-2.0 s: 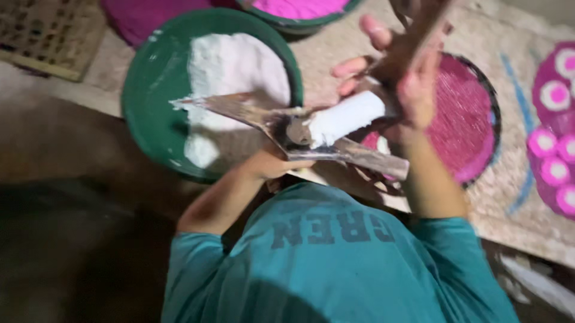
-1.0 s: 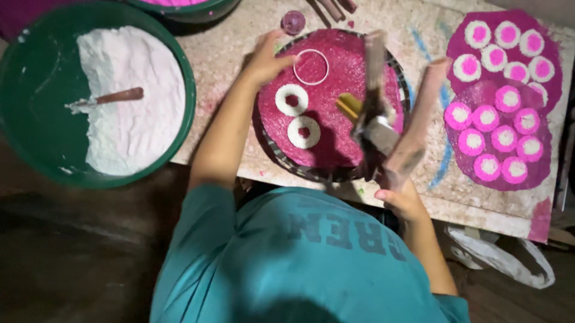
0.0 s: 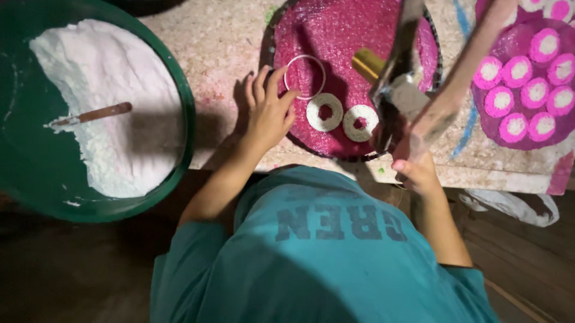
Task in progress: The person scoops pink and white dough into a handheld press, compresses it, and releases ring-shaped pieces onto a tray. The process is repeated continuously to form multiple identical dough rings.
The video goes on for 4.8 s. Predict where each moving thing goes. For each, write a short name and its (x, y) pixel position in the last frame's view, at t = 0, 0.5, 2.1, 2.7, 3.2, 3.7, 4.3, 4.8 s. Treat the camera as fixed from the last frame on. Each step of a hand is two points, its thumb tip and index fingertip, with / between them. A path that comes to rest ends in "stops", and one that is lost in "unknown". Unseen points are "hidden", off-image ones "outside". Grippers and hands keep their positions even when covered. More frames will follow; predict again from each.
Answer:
wooden dough press with brass nozzle: (406, 97) (346, 121) (324, 67) (418, 95) (457, 107) (455, 104) (351, 81) (337, 67)
thin white plastic ring: (305, 76) (314, 88) hidden (307, 89) (321, 37) (315, 61) (311, 82) (311, 82)
round woven tray with pink mesh mat: (354, 74) (354, 74) (354, 74) (354, 74) (362, 77) stops
left hand: (293, 108)/(299, 92) (273, 60)/(307, 18) outside/(260, 9) (308, 114)/(309, 51) (309, 42)/outside (301, 86)/(311, 79) outside/(304, 8) (248, 1)/(274, 12)
right hand: (398, 168)/(396, 114) (399, 136)/(369, 148) (351, 88)/(353, 96) (463, 135)/(413, 122) (485, 159)/(425, 140) (478, 151)/(424, 139) (390, 88)/(370, 122) (363, 76)/(370, 106)

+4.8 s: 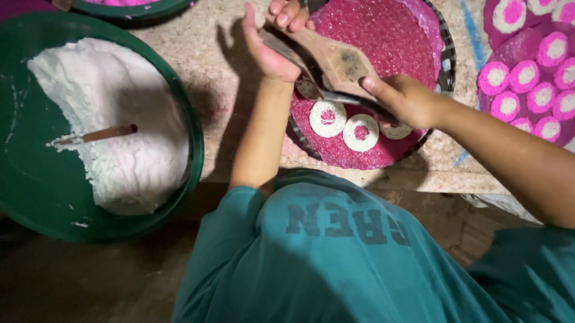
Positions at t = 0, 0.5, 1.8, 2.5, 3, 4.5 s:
wooden dough press with brass nozzle: (340, 70) (328, 55) (478, 101) (446, 87) (356, 63) (401, 33)
thin white plastic ring: (309, 86) (309, 86) (339, 34) (328, 53) hidden (308, 58)
round woven tray with pink mesh mat: (368, 79) (368, 79) (362, 74) (354, 76) stops
right hand: (366, 79)/(375, 107) (354, 74)/(360, 90) (501, 142)/(442, 136) (477, 126)/(426, 119) (392, 69)/(380, 105) (438, 43)/(429, 75)

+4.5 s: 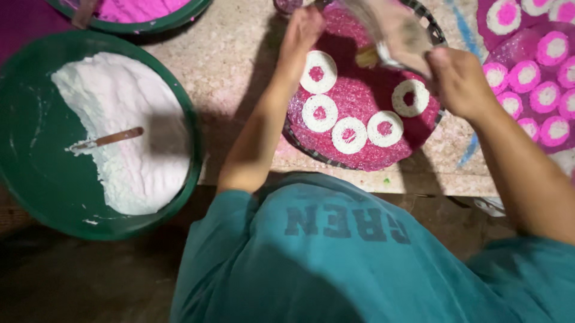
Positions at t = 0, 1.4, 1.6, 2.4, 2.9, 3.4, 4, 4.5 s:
wooden dough press with brass nozzle: (397, 38) (274, 265) (208, 300) outside outside outside outside (2, 157)
wooden-handled dough knife: (108, 139) (108, 139) (108, 139) (52, 120) hidden hidden (48, 95) (86, 101)
left hand: (318, 27)/(315, 12) (275, 263)/(276, 242) (205, 294)/(203, 266) outside outside outside (7, 175)/outside (33, 161)/outside
right hand: (434, 46)/(427, 78) (321, 269)/(309, 218) (243, 295)/(255, 261) (26, 148)/outside outside outside outside (4, 182)/outside

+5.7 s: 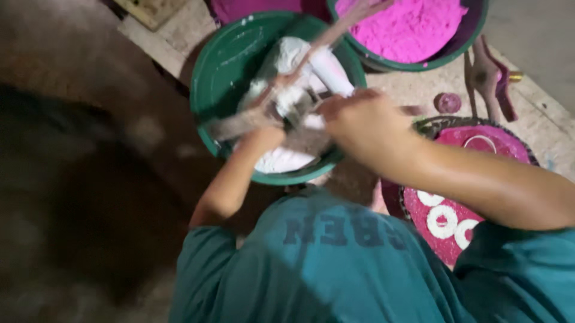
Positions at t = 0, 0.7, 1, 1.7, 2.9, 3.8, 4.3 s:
wooden dough press with brass nozzle: (283, 97) (271, 74) (262, 74) (286, 102) (247, 70) (411, 189) (475, 218)
wooden-handled dough knife: (359, 112) (328, 98) (329, 116) (346, 109) (305, 112) (302, 120) (302, 120)
left hand: (291, 115)/(281, 83) (283, 82)/(267, 54) (281, 81)/(242, 37) (292, 112)/(283, 81) (262, 75)/(230, 40) (382, 192)/(396, 175) (436, 221)/(461, 212)
right hand: (343, 123)/(343, 113) (330, 109)/(324, 93) (335, 121)/(328, 112) (365, 123)/(358, 108) (311, 119)/(301, 101) (483, 229)/(510, 189) (506, 290)/(514, 229)

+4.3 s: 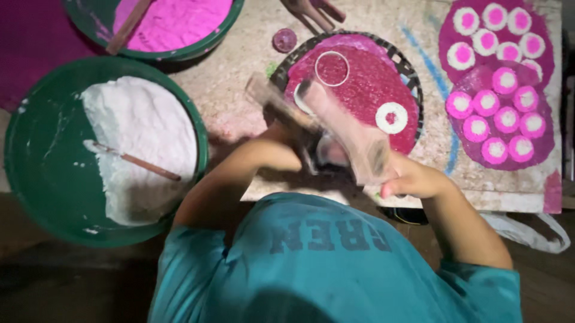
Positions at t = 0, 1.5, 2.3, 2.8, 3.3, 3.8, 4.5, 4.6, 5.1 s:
wooden dough press with brass nozzle: (334, 142) (402, 127) (350, 123) (333, 114) (334, 113) (322, 115) (433, 134) (443, 139) (456, 157)
thin white plastic ring: (332, 68) (307, 117) (310, 127) (310, 127) (310, 127) (310, 127) (312, 122) (320, 118) (350, 118)
left hand: (314, 164)/(329, 139) (309, 145)/(311, 135) (283, 88)/(301, 69) (258, 68)/(277, 71) (265, 70)/(286, 76) unknown
right hand: (379, 195)/(364, 130) (394, 179)/(385, 143) (395, 139)/(377, 158) (367, 125)/(359, 151) (364, 124)/(369, 139) (351, 129)/(353, 146) (467, 167)/(425, 165) (478, 174)/(435, 172) (485, 195)/(437, 178)

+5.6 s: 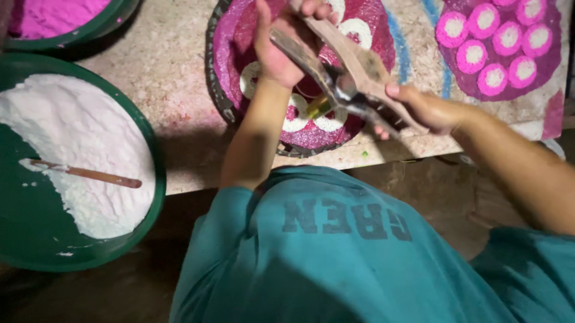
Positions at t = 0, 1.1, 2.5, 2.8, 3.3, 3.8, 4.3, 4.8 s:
wooden dough press with brass nozzle: (352, 79) (311, 52) (435, 57) (336, 32) (298, 26) (291, 13) (344, 2) (431, 42)
thin white plastic ring: (314, 79) (314, 79) (301, 31) (298, 36) (293, 46) (293, 46) (293, 46) (298, 38)
right hand: (388, 85)/(372, 115) (342, 68)/(354, 90) (469, 87)/(417, 98) (379, 36)/(371, 73) (329, 31)/(350, 53) (318, 22)/(334, 32) (382, 7)/(395, 36) (459, 72)/(422, 87)

